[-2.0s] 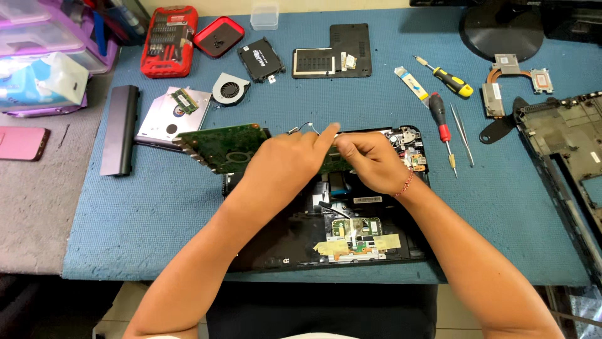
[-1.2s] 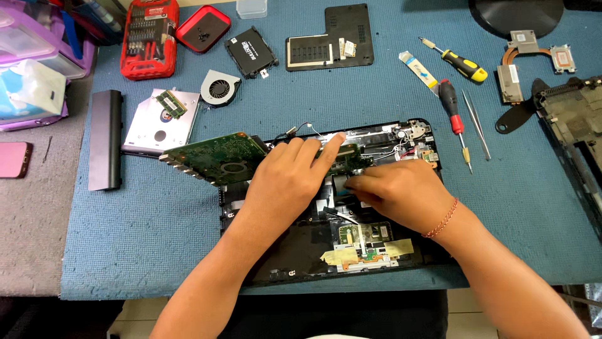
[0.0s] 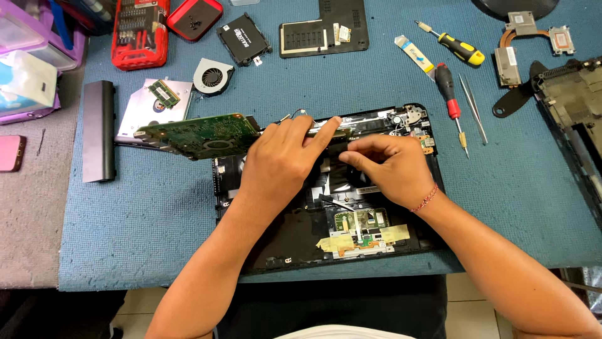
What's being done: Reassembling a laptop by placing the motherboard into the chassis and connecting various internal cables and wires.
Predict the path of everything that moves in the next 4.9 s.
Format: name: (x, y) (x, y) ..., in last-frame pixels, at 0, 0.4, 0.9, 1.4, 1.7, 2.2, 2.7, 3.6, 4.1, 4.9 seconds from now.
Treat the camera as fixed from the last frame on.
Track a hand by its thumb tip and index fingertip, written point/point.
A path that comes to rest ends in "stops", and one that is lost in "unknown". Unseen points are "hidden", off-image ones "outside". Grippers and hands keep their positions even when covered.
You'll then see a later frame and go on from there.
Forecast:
green laptop motherboard: (240, 137) (235, 135) (235, 135) (239, 130) (237, 129) (241, 132) (246, 131) (260, 86) (261, 52) (259, 38)
black laptop chassis with touchpad board: (328, 191) (328, 191) (328, 191) (328, 191) (328, 191) (328, 191) (328, 191) (325, 159) (330, 129) (330, 129)
flat black ribbon cable with blue tip: (340, 168) (338, 169) (338, 169) (338, 174) (337, 174) (337, 173) (326, 199) (329, 144) (329, 144) (337, 99)
left hand: (304, 132)/(336, 116) (306, 133)/(336, 113) (307, 135)/(335, 115) (301, 133)/(328, 118) (304, 134)/(327, 117) (312, 138)/(328, 117) (312, 140)/(332, 118) (312, 85)/(337, 76) (317, 49)/(337, 36) (319, 50)/(340, 33)
right hand: (346, 152)/(347, 149) (348, 154)/(347, 151) (349, 156)/(348, 153) (346, 157)/(341, 139) (348, 155)/(343, 135) (348, 157)/(343, 136) (333, 214)/(328, 210) (294, 225)/(299, 218) (324, 163)/(325, 149) (349, 85)/(348, 84)

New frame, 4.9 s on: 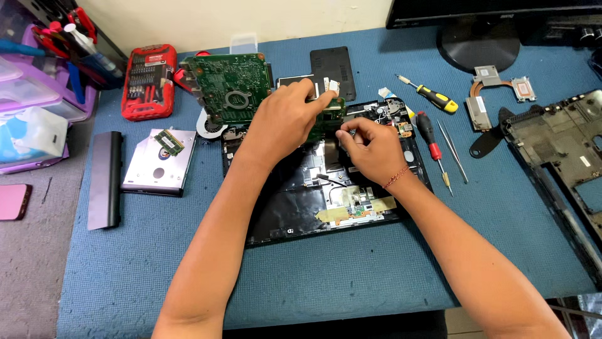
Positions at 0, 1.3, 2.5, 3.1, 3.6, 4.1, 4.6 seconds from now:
green laptop motherboard: (262, 98) (267, 110) (266, 111) (268, 114) (268, 115) (268, 114) (269, 119)
left hand: (315, 107)/(332, 93) (330, 126)/(335, 106) (328, 128)/(334, 111) (328, 127)/(330, 112) (329, 129)/(331, 108) (327, 124)/(331, 108) (334, 133)/(334, 108)
right hand: (342, 133)/(341, 132) (344, 135)/(345, 133) (346, 131)/(345, 130) (344, 126)/(352, 131) (344, 124)/(351, 118) (344, 127)/(350, 113) (346, 130)/(350, 112)

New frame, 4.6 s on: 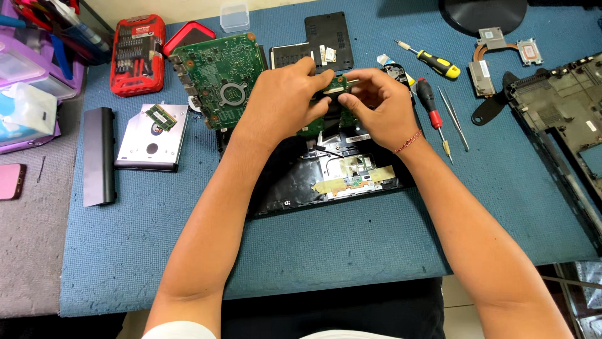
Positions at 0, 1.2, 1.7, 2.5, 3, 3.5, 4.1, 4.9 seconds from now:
green laptop motherboard: (261, 88) (265, 99) (264, 98) (264, 100) (261, 99) stops
flat black ribbon cable with blue tip: (332, 114) (331, 110) (335, 113) (339, 125) (334, 121) (329, 111) stops
left hand: (328, 101)/(328, 74) (323, 97)/(323, 71) (312, 89)/(323, 73) (310, 91)/(322, 69) (308, 92)/(317, 68) (312, 97)/(320, 69) (310, 93)/(321, 70) (322, 99)/(323, 74)
right hand: (341, 98)/(344, 78) (319, 124)/(337, 96) (324, 121)/(335, 84) (316, 129)/(338, 93) (339, 121)/(327, 119) (333, 118)/(337, 108) (331, 107)/(334, 103) (333, 106)/(338, 101)

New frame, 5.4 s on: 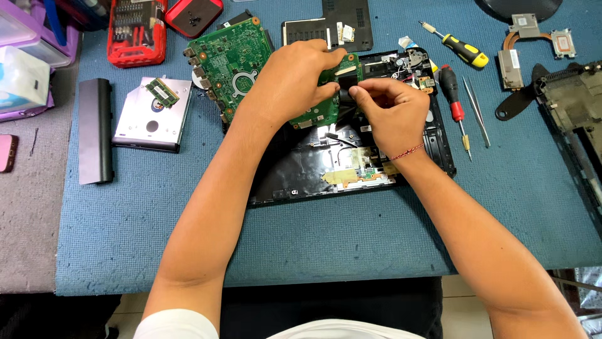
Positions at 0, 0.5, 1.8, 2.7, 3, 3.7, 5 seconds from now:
green laptop motherboard: (269, 76) (266, 79) (272, 66) stops
flat black ribbon cable with blue tip: (347, 89) (346, 91) (349, 93) (351, 96) (350, 97) (349, 100) (346, 106)
left hand: (334, 87)/(340, 53) (331, 89)/(342, 60) (349, 73)/(350, 56) (352, 81)/(353, 55) (351, 78)/(350, 57) (352, 76)/(349, 57) (350, 88)/(352, 58)
right hand: (352, 89)/(356, 85) (352, 90)/(357, 84) (358, 88)/(360, 82) (363, 82)/(387, 86) (362, 83)/(385, 84) (367, 72)/(362, 56) (363, 77)/(365, 68)

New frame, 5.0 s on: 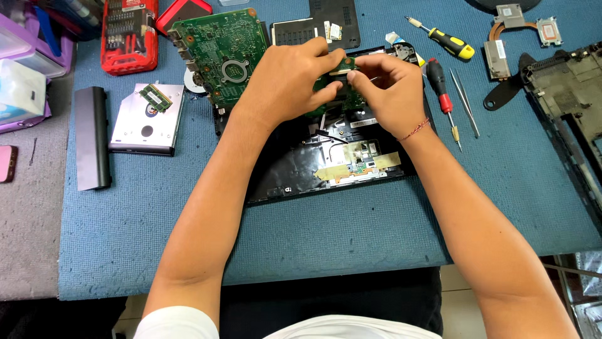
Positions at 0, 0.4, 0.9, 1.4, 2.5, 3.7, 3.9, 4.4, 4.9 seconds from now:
green laptop motherboard: (262, 66) (262, 65) (262, 63) (260, 66) (249, 64) (269, 86) (272, 80) (269, 83) (261, 88)
flat black ribbon cable with blue tip: (335, 104) (334, 103) (334, 101) (334, 116) (331, 116) (341, 106) (340, 126) (344, 112) (328, 82)
left hand: (338, 86)/(338, 56) (337, 87)/(339, 55) (332, 75)/(340, 54) (327, 74)/(339, 56) (315, 70)/(329, 43) (318, 81)/(330, 57) (320, 75)/(329, 47) (319, 79)/(325, 53) (313, 83)/(323, 57)
right hand: (350, 73)/(352, 65) (351, 74)/(353, 64) (350, 72)/(344, 66) (349, 73)/(343, 66) (336, 112)/(336, 108) (337, 116)/(349, 97) (341, 131)/(342, 122) (342, 108)/(345, 103) (329, 91)/(336, 76)

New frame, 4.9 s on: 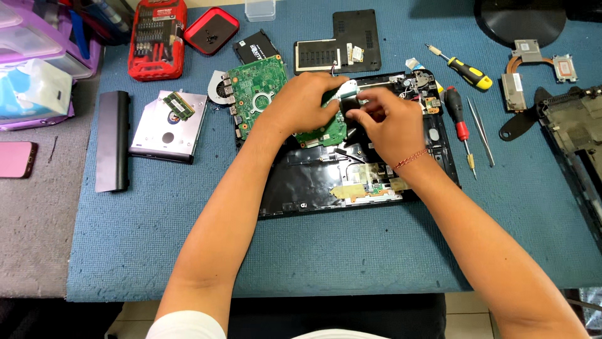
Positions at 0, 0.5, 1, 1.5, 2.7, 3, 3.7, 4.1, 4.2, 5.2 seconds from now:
flat black ribbon cable with blue tip: (350, 103) (349, 104) (349, 106) (350, 106) (351, 108) (349, 109) (352, 113) stops
left hand: (336, 103)/(347, 78) (336, 95)/(348, 78) (341, 95)/(348, 79) (342, 96)/(347, 81) (344, 105)/(347, 79) (342, 110)/(347, 78) (343, 111)/(348, 76) (343, 106)/(349, 76) (344, 100)/(350, 75) (346, 93)/(349, 77)
right hand: (350, 111)/(359, 98) (355, 109)/(353, 103) (355, 106)/(350, 100) (354, 102)/(350, 96) (354, 99)/(358, 89) (354, 97)/(354, 91) (355, 98)/(360, 85) (356, 93)/(360, 84) (356, 93)/(360, 84) (357, 104)/(360, 106)

